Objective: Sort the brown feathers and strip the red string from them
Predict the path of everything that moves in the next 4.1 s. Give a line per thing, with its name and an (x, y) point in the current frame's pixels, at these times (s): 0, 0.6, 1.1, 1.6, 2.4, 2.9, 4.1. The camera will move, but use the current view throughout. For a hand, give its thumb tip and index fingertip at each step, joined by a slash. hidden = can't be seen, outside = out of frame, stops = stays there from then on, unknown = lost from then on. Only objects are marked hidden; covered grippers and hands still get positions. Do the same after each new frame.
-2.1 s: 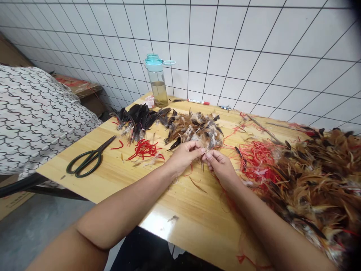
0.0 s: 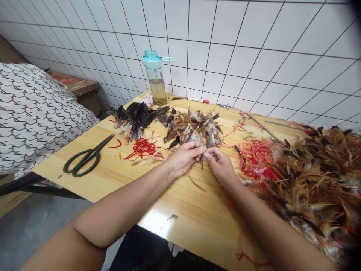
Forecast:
small bunch of brown feathers: (208, 142) (207, 143) (214, 137) (213, 137) (208, 141) (211, 139) (209, 143)
left hand: (208, 149)/(202, 152) (211, 152)/(206, 153) (188, 128)/(195, 128) (194, 132)/(193, 133) (203, 150)/(202, 150) (193, 141)/(196, 139) (203, 152)/(203, 153)
right hand: (204, 153)/(204, 156) (204, 153)/(206, 158) (212, 148)/(211, 151) (210, 147)/(208, 151) (203, 151)/(202, 155) (209, 148)/(208, 151) (207, 151)/(205, 154)

